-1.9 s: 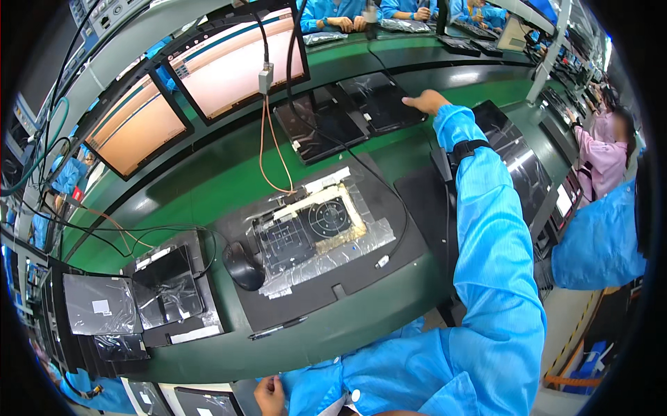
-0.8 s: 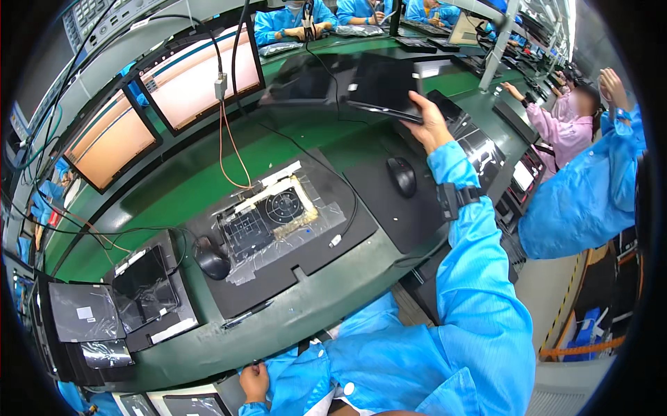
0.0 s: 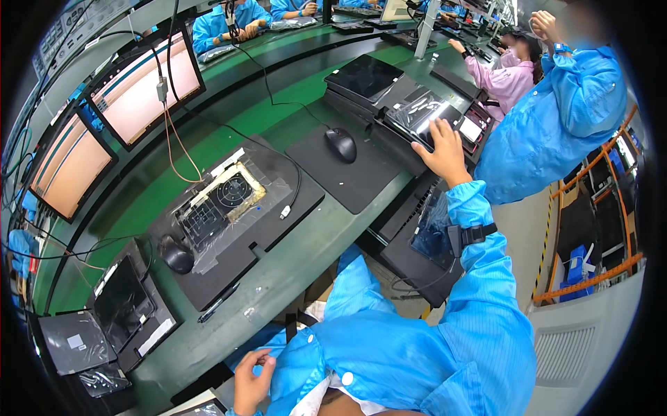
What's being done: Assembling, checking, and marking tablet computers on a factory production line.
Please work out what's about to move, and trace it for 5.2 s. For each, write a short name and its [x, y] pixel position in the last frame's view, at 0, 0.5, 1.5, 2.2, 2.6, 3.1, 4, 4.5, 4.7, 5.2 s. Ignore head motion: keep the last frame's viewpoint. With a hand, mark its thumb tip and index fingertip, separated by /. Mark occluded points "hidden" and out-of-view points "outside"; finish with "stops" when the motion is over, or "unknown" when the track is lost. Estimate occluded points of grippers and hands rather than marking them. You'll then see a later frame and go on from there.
film-wrapped tablet: [422, 114] [350, 156] [169, 335] [148, 329] [244, 209] [235, 211] [233, 214] [225, 214] [220, 222] [225, 215]
black cable with white plug: [286, 211] [286, 211] [212, 316] [202, 281] [296, 158] [284, 165] hidden hidden hidden hidden
left hand: [272, 360]/[266, 351] [218, 313]/[260, 276] [182, 358]/[183, 343] [186, 341]/[181, 321] [228, 296]/[214, 290] [232, 270]/[191, 239] [231, 262]/[199, 233] [229, 257]/[196, 229] [147, 288]/[119, 281] [90, 344]/[89, 358]
right hand: [418, 141]/[433, 120] [387, 192]/[380, 187] [220, 320]/[213, 309] [218, 315]/[216, 306] [287, 167]/[280, 173] [273, 182]/[288, 179] [246, 174]/[242, 157] [239, 166]/[236, 158] [207, 201]/[198, 192] [241, 292]/[231, 290]

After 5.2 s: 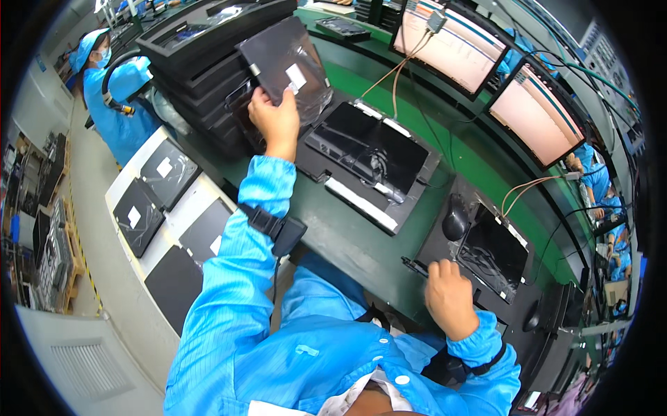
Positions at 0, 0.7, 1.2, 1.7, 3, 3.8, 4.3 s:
film-wrapped tablet: [287, 71] [164, 279] [184, 293] [177, 291] [159, 292] [148, 245] [170, 237]
film-wrapped tablet: [212, 237] [212, 237] [212, 237] [212, 237] [219, 251] [182, 199] [184, 194]
black foam tray: [182, 279] [182, 279] [182, 279] [182, 279] [188, 268] [162, 221] hidden
black pen: [419, 268] [412, 276] [269, 258] [250, 249] [279, 284] [406, 256] hidden
left hand: [293, 90]/[268, 86] [140, 285]/[139, 273] [167, 298]/[168, 295] [192, 308]/[169, 294] [252, 305]/[237, 283] [184, 246]/[175, 227] [349, 243]/[358, 237]
right hand: [435, 285]/[436, 275] [431, 293]/[435, 286] [251, 262]/[249, 256] [234, 254]/[237, 255] [262, 277]/[256, 269] [415, 250]/[415, 235] [422, 274]/[430, 255]

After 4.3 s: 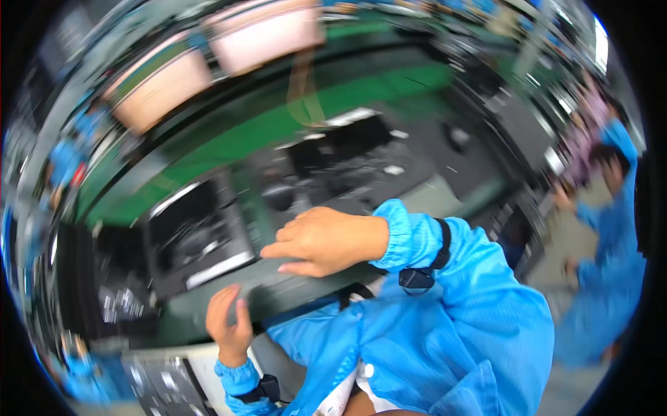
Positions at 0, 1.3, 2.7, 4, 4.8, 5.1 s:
black foam tray: [505, 112] [499, 113] [503, 126] stops
film-wrapped tablet: [477, 73] [477, 73] [477, 73] [477, 73] [497, 80] [324, 217]
film-wrapped tablet: [190, 229] [190, 229] [186, 223] [106, 265] [109, 258] [109, 258]
left hand: [238, 301]/[235, 293] [301, 261]/[302, 258] [196, 251]/[180, 226] [110, 273]/[88, 290] [296, 242]/[303, 225] [247, 263]/[304, 242]
right hand: [292, 262]/[277, 245] [528, 143]/[529, 154] [221, 204]/[221, 190] [386, 116]/[394, 95] [510, 73]/[508, 64] [422, 262]/[417, 247]

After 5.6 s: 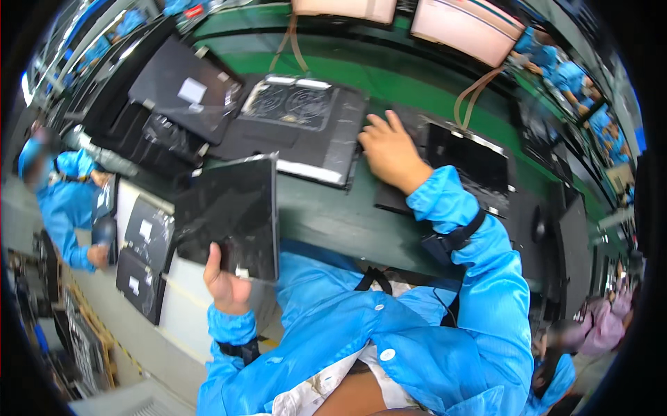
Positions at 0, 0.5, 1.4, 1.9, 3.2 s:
black foam tray: [573, 244] [573, 244] [573, 244] [573, 244] [578, 223]
film-wrapped tablet: [227, 216] [243, 192] [283, 140] [286, 118] [284, 120]
black cable with dark plug: hidden [313, 186] [352, 143] [351, 124] [351, 124]
left hand: [211, 248]/[223, 225] [232, 221]/[243, 198] [283, 145]/[295, 138] [284, 149]/[269, 147] [173, 203]/[158, 190]
right hand: [368, 149]/[366, 140] [323, 204]/[323, 187] [348, 154]/[352, 133] [330, 157]/[326, 138] [565, 281]/[579, 258]

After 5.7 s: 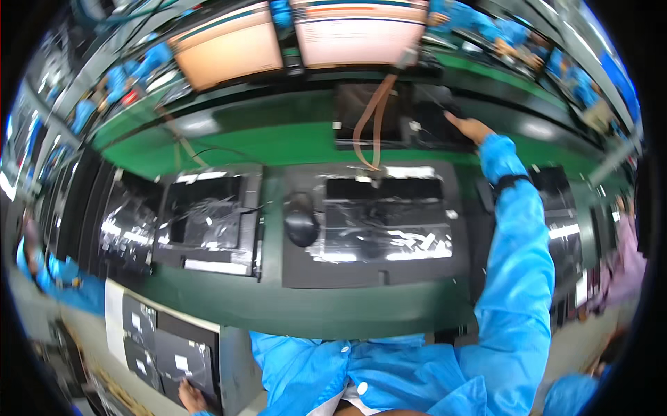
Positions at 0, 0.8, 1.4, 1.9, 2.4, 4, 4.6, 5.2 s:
film-wrapped tablet: [384, 218] [384, 218] [384, 218] [384, 218] [384, 218] [337, 293] [180, 398] [185, 403]
black foam tray: [403, 123] [401, 120] [549, 155] hidden hidden hidden hidden [546, 225]
film-wrapped tablet: [367, 112] [358, 104] [542, 113] hidden hidden hidden hidden [554, 185]
film-wrapped tablet: [438, 116] [445, 107] [573, 184] hidden hidden [567, 263] stops
left hand: [189, 387]/[185, 381] [192, 328]/[179, 317] [259, 299]/[258, 287] [339, 310]/[338, 293] [190, 365]/[179, 376] [299, 303]/[298, 290] [191, 399]/[194, 393] [176, 387]/[176, 391]
right hand: [440, 112]/[451, 125] [465, 112]/[458, 115] [582, 203]/[577, 199] [576, 258]/[581, 267] [461, 179]/[464, 160] [460, 268]/[470, 230] [506, 222]/[522, 207] [496, 225]/[508, 208]

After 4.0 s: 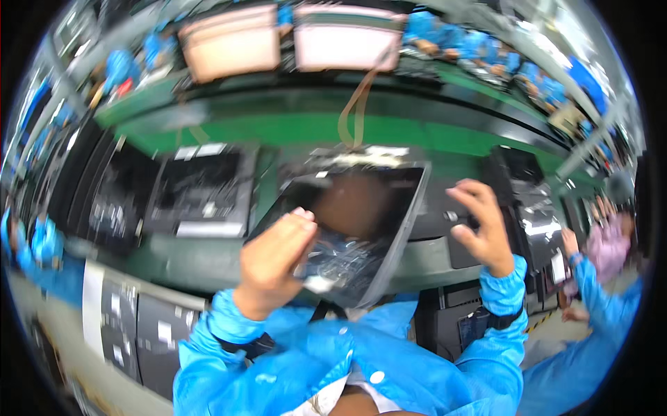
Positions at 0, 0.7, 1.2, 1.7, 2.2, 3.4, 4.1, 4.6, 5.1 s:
film-wrapped tablet: [344, 234] [159, 369] [168, 362] stops
black cable with white plug: [435, 186] [435, 186] [435, 186] [435, 186] [435, 186] [401, 255] [317, 260] [398, 231] [450, 180]
film-wrapped tablet: hidden hidden [529, 172] [529, 172] [529, 172] [242, 242] [242, 239] [308, 212] [391, 183]
left hand: [307, 244]/[310, 226] [165, 383]/[168, 377] [151, 368]/[150, 373] [310, 284]/[314, 276] [331, 269]/[334, 266] [227, 277]/[234, 258] [236, 271]/[241, 251] [331, 254]/[336, 241] [344, 235]/[337, 212]
right hand: [450, 225]/[457, 193] [487, 210]/[501, 196] [478, 212]/[489, 198] [475, 214]/[486, 200] [513, 193]/[529, 181] [394, 262]/[397, 250] [321, 269]/[323, 259] [403, 232]/[391, 219] [446, 188]/[433, 186]

